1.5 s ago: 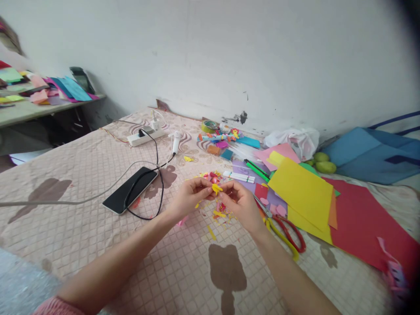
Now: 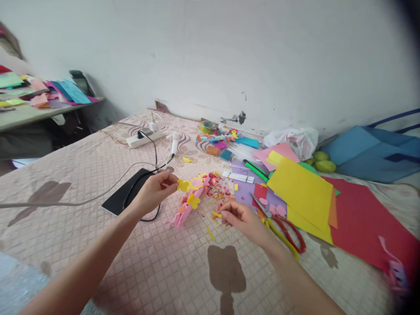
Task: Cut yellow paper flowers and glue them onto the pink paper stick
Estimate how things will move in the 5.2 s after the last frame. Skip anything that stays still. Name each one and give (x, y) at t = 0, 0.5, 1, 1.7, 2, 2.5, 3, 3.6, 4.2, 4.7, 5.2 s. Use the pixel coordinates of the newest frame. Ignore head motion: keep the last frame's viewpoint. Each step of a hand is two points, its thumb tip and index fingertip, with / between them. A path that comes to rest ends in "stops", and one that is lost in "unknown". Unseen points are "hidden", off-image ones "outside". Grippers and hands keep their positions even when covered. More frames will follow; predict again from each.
yellow paper flower: (183, 186) (190, 189) (193, 187) (169, 158) (168, 158) (157, 151) (152, 154) (153, 154) (154, 154) (146, 145) (158, 153)
white hot glue gun: (175, 141) (175, 141) (175, 141) (175, 141) (176, 139) (184, 132) (177, 154) (176, 155) (178, 156) (185, 127) hidden
left hand: (179, 185)/(178, 185) (188, 190)/(187, 192) (193, 188)/(191, 189) (167, 158)/(166, 159) (165, 159)/(164, 160) (152, 152)/(157, 153) (145, 159)/(150, 158) (146, 161)/(151, 160) (147, 160)/(151, 159) (141, 147)/(139, 148) (155, 155)/(152, 155)
right hand: (223, 213)/(222, 216) (209, 209)/(209, 212) (197, 188)/(200, 191) (176, 145)/(178, 142) (173, 141)/(175, 139) (182, 140)/(183, 149) (176, 166)/(183, 177) (176, 168)/(185, 181) (179, 170)/(185, 180) (181, 134)/(182, 139) unknown

